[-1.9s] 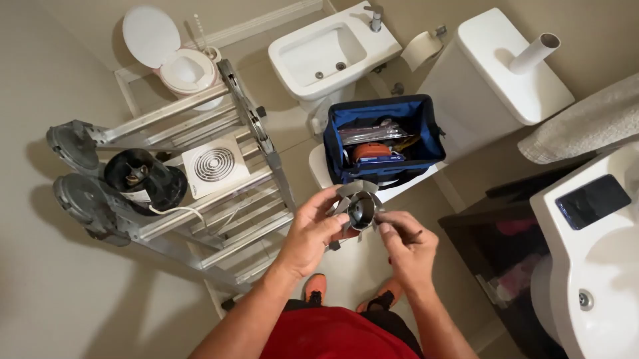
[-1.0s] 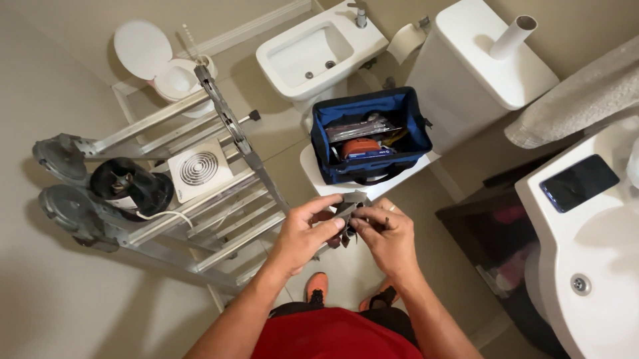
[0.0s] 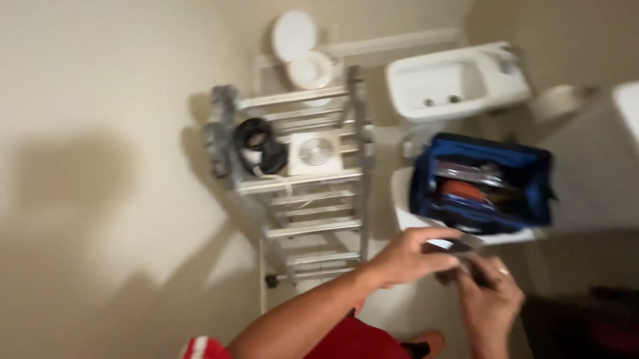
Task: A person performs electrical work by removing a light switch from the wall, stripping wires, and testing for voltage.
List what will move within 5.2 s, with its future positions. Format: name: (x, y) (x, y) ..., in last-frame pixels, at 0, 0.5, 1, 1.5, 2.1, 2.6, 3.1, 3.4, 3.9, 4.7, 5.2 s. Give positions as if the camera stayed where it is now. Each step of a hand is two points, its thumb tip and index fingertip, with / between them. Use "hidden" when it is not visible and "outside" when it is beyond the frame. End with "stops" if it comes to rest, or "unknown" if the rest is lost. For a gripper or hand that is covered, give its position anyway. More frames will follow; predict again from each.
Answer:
dark gray fan impeller: (459, 257) (423, 250) (425, 249) (421, 245) (423, 239) (398, 220) (399, 221) (395, 225) (384, 251) (406, 251) (400, 248)
red-handled screwdriver: hidden hidden hidden hidden hidden (470, 271) (464, 265) (446, 279) (423, 298) (424, 308) (422, 305)
left hand: (455, 261)/(462, 236) (415, 254)/(421, 228) (414, 254)/(424, 227) (412, 250)/(421, 225) (416, 241)/(426, 221) (376, 203)/(394, 197) (378, 208)/(395, 201) (375, 207)/(391, 211) (384, 226)/(381, 242) (416, 223)/(404, 244) (407, 221)/(397, 242)
right hand: (460, 264)/(461, 257) (429, 256)/(428, 258) (436, 252)/(436, 244) (426, 251)/(427, 244) (424, 247)/(420, 251) (434, 248)/(431, 240) (430, 245)/(428, 237) (421, 250)/(418, 242) (406, 257)/(405, 251) (422, 260)/(423, 263) (416, 258)/(419, 262)

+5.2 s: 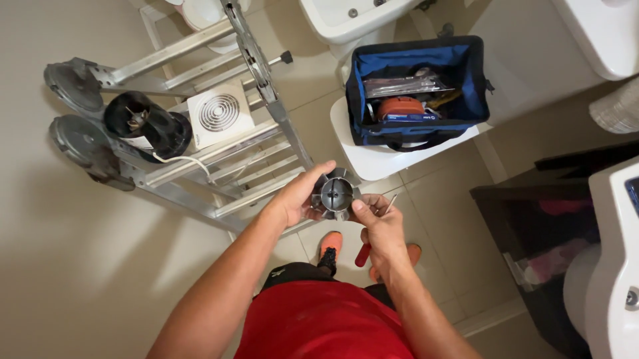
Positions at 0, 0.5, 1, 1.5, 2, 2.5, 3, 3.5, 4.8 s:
dark gray fan impeller: (336, 193) (332, 194) (315, 192) (313, 189) (307, 187) (225, 132) (224, 117) (201, 120) hidden
red-handled screwdriver: (369, 244) (362, 247) (352, 238) (355, 232) (349, 229) (359, 236) (395, 217) (399, 213) hidden
left hand: (336, 163)/(334, 187) (322, 160)/(330, 183) (310, 193)/(304, 171) (298, 194)/(295, 169) (282, 185)/(295, 166) (252, 155)/(234, 113) (249, 140)/(220, 103) (218, 133)/(173, 99) outside
right hand: (354, 200)/(359, 202) (352, 201)/(356, 202) (335, 199)/(339, 204) (337, 196)/(343, 195) (332, 194)/(337, 192) (337, 200)/(341, 189) (363, 212)/(367, 202) (373, 206)/(372, 199) unknown

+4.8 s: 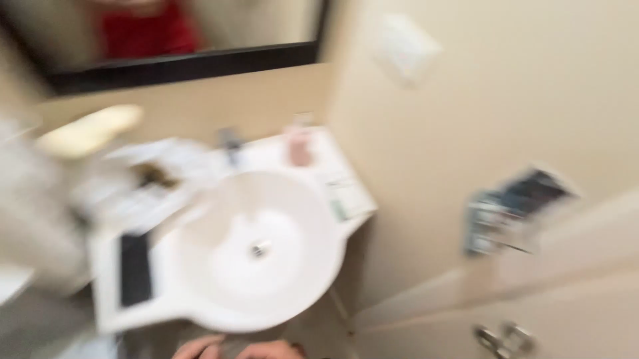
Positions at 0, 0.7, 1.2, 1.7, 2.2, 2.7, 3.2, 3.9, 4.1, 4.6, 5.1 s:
red-handled screwdriver: hidden hidden hidden hidden (582, 305) (587, 229) (541, 196) (544, 195) (537, 204) (536, 191) (526, 179)
white light switch module: (486, 225) (486, 225) (486, 225) (461, 209) (463, 215) (459, 213) (462, 213) (465, 214) (464, 214) (464, 216) (463, 207)
left hand: (233, 327)/(237, 323) (371, 256)/(370, 265) (366, 264)/(371, 257) (447, 228)/(444, 207) (457, 232)/(461, 216) (455, 228)/(462, 194) (458, 234)/(462, 180) (464, 238)/(461, 185) (464, 235)/(461, 183) (464, 239)/(458, 187) (464, 231)/(457, 177)

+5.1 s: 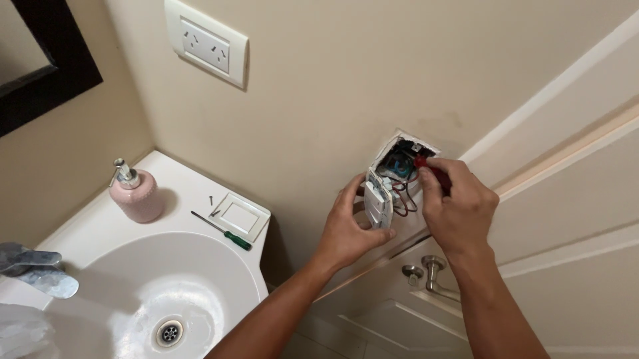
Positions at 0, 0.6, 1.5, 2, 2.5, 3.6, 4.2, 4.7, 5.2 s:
red-handled screwdriver: (423, 165) (472, 218) (429, 183) (476, 206) (438, 184) (434, 179) (439, 176) (474, 226) (431, 199)
left hand: (393, 235)/(361, 174) (387, 233)/(365, 175) (393, 226)/(360, 167) (392, 226)/(365, 168) (396, 232)/(364, 172) (395, 228)/(362, 167) (402, 225)/(361, 165) (399, 223)/(357, 164) (395, 230)/(356, 169)
right hand: (425, 166)/(430, 163) (487, 221)/(489, 216) (430, 185)/(437, 183) (487, 214)/(492, 207) (450, 188)/(453, 184) (433, 183)/(440, 181) (437, 182)/(443, 177) (479, 234)/(483, 230) (442, 206)/(440, 199)

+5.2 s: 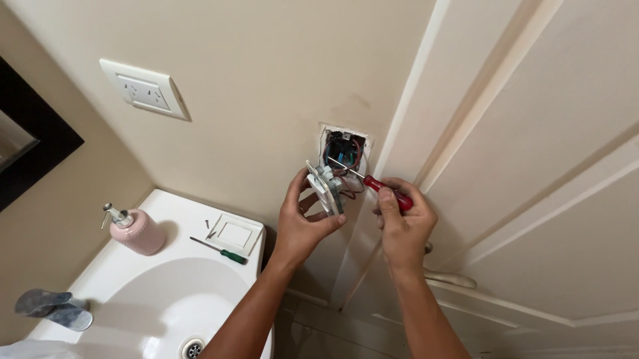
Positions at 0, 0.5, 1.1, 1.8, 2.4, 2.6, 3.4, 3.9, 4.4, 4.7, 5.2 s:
red-handled screwdriver: (374, 184) (383, 189) (404, 219) (377, 187) (372, 188) (376, 186) (371, 179) (370, 175) (393, 200) (383, 204) (396, 209)
white light switch module: (324, 189) (323, 190) (318, 180) (320, 181) (322, 180) (322, 180) (323, 176) (328, 173) stops
left hand: (345, 222)/(305, 170) (342, 223)/(304, 170) (335, 209)/(300, 158) (341, 212)/(301, 162) (345, 208)/(303, 161) (345, 210)/(303, 161) (345, 206)/(302, 158) (356, 198)/(303, 154) stops
right hand: (385, 188)/(386, 182) (390, 195)/(396, 187) (415, 229)/(418, 221) (385, 192)/(389, 186) (377, 195)/(381, 189) (388, 194)/(391, 188) (378, 188)/(385, 181) (377, 179)/(382, 174) (400, 211)/(405, 201) (384, 217)/(390, 208) (403, 222)/(406, 212)

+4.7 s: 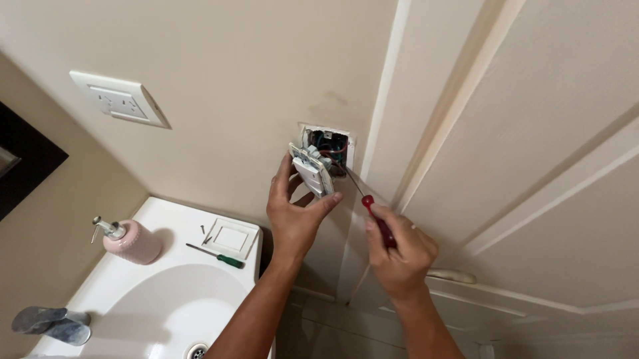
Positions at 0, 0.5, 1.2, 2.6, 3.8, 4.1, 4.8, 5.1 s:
red-handled screwdriver: (369, 203) (384, 208) (378, 206) (372, 207) (367, 210) (372, 190) (352, 220) (348, 214)
left hand: (339, 196)/(288, 152) (339, 196)/(288, 152) (341, 194)/(286, 152) (346, 189)/(286, 155) stops
right hand: (372, 218)/(377, 208) (392, 221)/(395, 211) (384, 222)/(390, 211) (375, 222)/(382, 211) (367, 221)/(369, 212) (374, 197)/(376, 188) (352, 236)/(357, 222) (352, 223)/(348, 211)

